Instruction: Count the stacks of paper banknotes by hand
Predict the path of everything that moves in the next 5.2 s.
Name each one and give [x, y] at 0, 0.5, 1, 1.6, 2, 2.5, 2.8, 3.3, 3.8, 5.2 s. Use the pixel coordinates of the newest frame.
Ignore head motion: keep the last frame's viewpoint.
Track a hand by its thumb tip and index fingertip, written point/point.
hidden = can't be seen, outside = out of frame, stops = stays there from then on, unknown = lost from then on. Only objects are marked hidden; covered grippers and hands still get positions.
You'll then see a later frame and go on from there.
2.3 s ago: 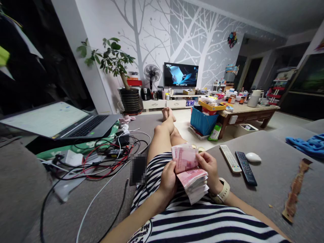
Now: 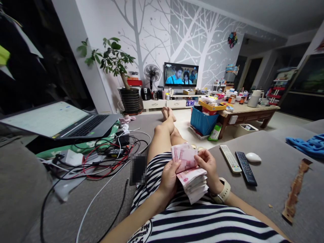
left hand: [181, 159]/[184, 159] [175, 156]/[180, 160] [175, 156]/[181, 161] [177, 156]/[181, 160] [177, 157]/[181, 160] [176, 156]/[181, 161] [176, 157]/[182, 159] [179, 157]/[183, 158] [176, 159]/[180, 162] [176, 157]/[180, 161]

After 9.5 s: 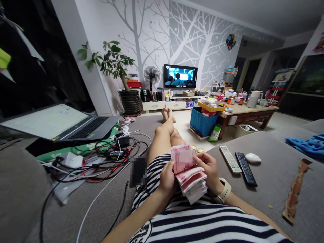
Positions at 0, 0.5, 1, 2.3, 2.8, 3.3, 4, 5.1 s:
left hand: [175, 157]/[179, 163] [176, 157]/[179, 164] [175, 157]/[180, 163] [174, 156]/[179, 162] [174, 157]/[179, 162] [174, 158]/[178, 163] [174, 158]/[179, 162] [181, 159]/[182, 155]

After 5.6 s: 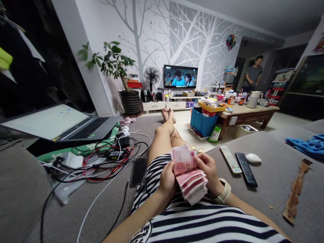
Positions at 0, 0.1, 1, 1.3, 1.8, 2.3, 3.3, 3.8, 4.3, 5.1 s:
left hand: [175, 156]/[179, 161] [175, 157]/[180, 162] [176, 158]/[181, 162] [176, 158]/[180, 162] [176, 158]/[180, 163] [183, 160]/[184, 159] [175, 157]/[179, 163] stops

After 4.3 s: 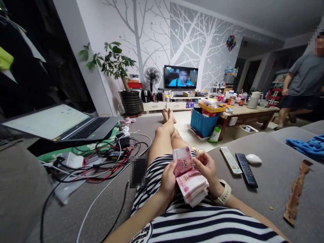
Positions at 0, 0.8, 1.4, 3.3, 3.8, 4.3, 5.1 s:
stack of pink banknotes: [190, 176] [191, 177] [191, 177] [191, 184] [189, 161] [192, 158] [181, 175]
left hand: [177, 158]/[182, 160] [175, 157]/[182, 160] [170, 156]/[180, 160] [170, 156]/[180, 158] [173, 152]/[182, 148] unknown
right hand: [193, 159]/[197, 162] [192, 158]/[194, 164] [192, 158]/[194, 164] [195, 157]/[192, 161] [188, 165]/[186, 153] [197, 155]/[194, 154] [184, 187]/[178, 180]

